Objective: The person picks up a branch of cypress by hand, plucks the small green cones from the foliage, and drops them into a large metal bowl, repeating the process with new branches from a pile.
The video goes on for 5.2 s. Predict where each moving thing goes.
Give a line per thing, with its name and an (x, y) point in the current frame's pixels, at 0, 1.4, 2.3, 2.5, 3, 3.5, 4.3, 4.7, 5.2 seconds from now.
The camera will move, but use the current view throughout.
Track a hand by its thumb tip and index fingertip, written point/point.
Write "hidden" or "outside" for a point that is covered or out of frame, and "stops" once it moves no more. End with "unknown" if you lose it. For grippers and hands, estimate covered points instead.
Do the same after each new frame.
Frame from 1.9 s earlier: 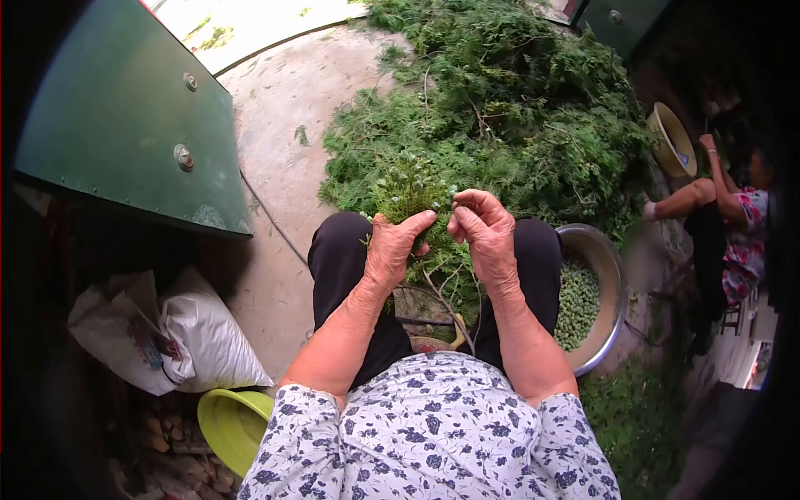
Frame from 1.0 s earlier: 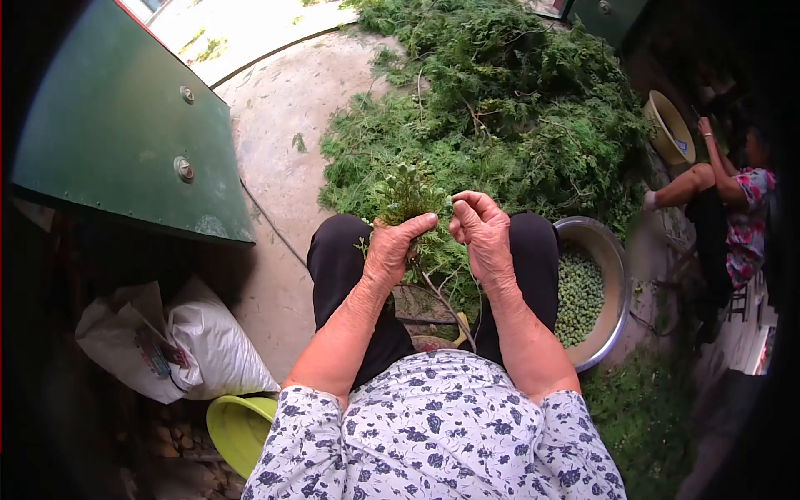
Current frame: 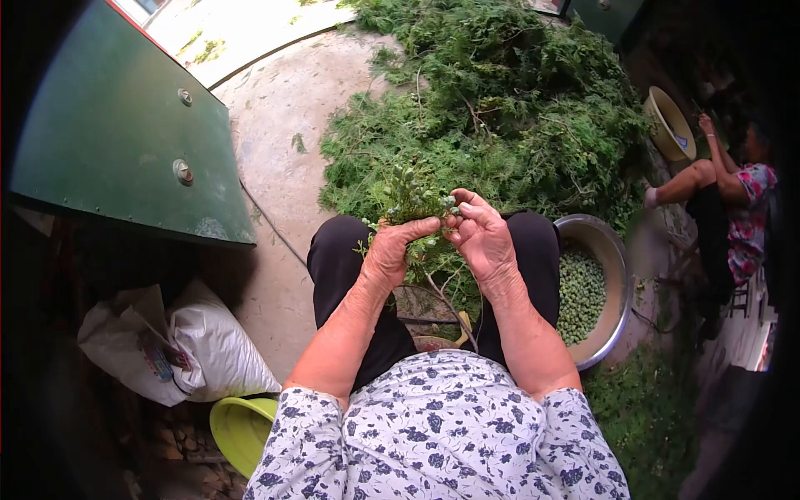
left hand: (437, 225)/(438, 214) (429, 213)/(422, 201) (438, 225)/(433, 212) (435, 227)/(429, 209) (447, 236)/(445, 217) (442, 239)/(441, 220) (430, 222)/(428, 218) (422, 211)/(420, 207) (410, 202)/(412, 206)
right hand: (468, 197)/(462, 195) (473, 205)/(469, 207) (482, 195)/(474, 195) (475, 194)/(462, 194) (460, 206)/(454, 212) (453, 211)/(444, 217) (483, 204)/(473, 214) (431, 238)/(426, 238) (563, 219)/(563, 214)

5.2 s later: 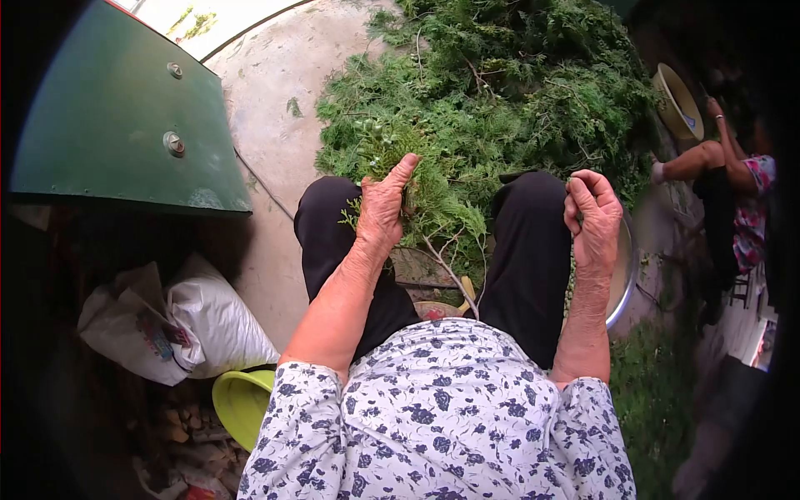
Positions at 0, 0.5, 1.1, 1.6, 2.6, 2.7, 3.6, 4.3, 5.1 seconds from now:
leafy cypress branch: (410, 190) (408, 181) (379, 170) (418, 187) (417, 190) (416, 193) (416, 201) (421, 191) (417, 191)
left hand: (410, 157)/(413, 162) (404, 161)/(406, 161) (369, 142)/(364, 134) (432, 164)/(433, 159) (437, 172)/(439, 168) (442, 175)/(443, 174) (436, 185)/(437, 187) (439, 169)/(443, 170) (439, 167)/(442, 168)
right hand: (576, 179)/(575, 174) (612, 239)/(612, 229) (614, 248)/(618, 247) (470, 154)/(464, 144) (459, 155)/(456, 149) (441, 169)/(439, 163) (429, 179)/(434, 171) (480, 146)/(466, 146) (459, 162)/(456, 155)

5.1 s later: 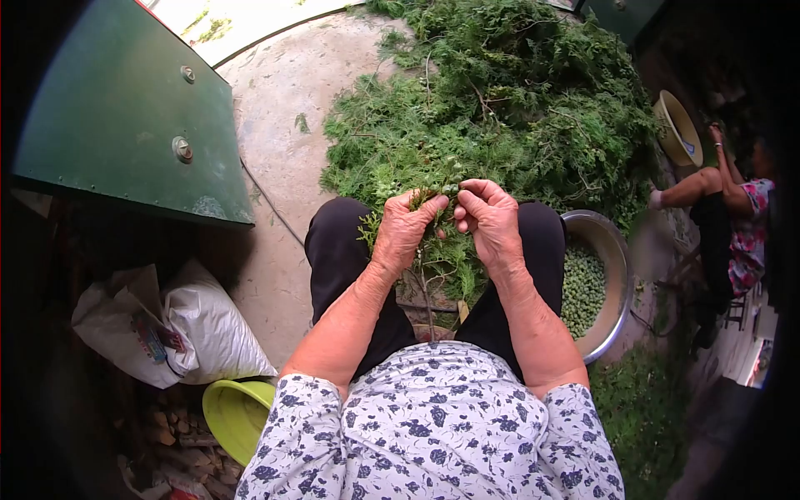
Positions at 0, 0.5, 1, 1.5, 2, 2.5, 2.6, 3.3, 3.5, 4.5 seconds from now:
left hand: (445, 197)/(448, 197) (443, 203)/(443, 199) (445, 201)/(444, 197) (443, 201)/(444, 194) (440, 202)/(445, 201) (444, 215)/(447, 213) (442, 214)/(445, 213) (431, 193)/(429, 194) (438, 200)/(438, 199) (426, 183)/(431, 188)
right hand: (464, 192)/(462, 185) (458, 197)/(454, 189) (472, 188)/(465, 191) (460, 190)/(452, 187) (477, 184)/(464, 185) (457, 197)/(447, 192) (456, 197)/(449, 193) (450, 203)/(449, 195) (446, 206)/(449, 199) (621, 287)/(623, 277)

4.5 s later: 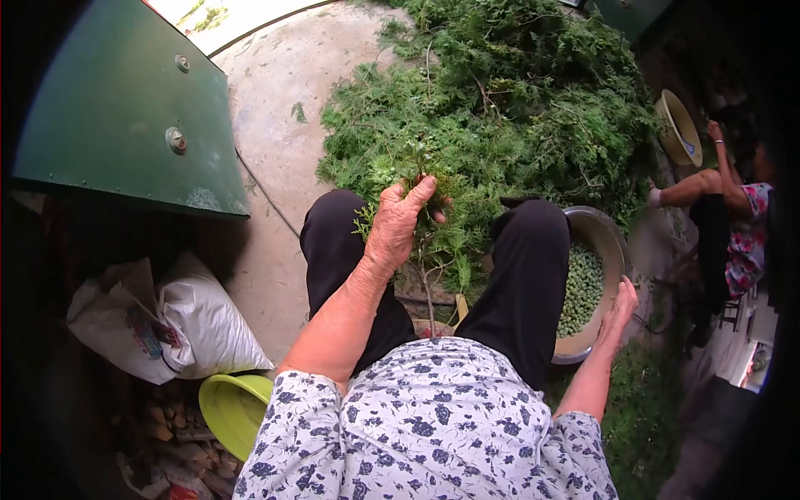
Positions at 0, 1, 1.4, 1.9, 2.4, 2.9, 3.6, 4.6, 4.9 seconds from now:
leafy cypress branch: (418, 204) (416, 222) (415, 223) (417, 222) (420, 222) (426, 227) (427, 227) (424, 211) (423, 211)
left hand: (430, 178)/(436, 182) (452, 203)/(453, 189) (447, 208)/(451, 199) (449, 203)/(443, 204) (453, 200)/(446, 203) (465, 216)/(456, 217) (462, 214)/(455, 220) (403, 170)/(423, 182) (401, 167)/(425, 170)
right hand: (620, 285)/(622, 275) (459, 205)/(450, 186) (455, 216)/(453, 200) (467, 211)/(465, 193) (508, 179)/(503, 172) (500, 173)/(489, 183) (504, 174)/(499, 179) (626, 238)/(630, 230) (629, 269)/(633, 257)

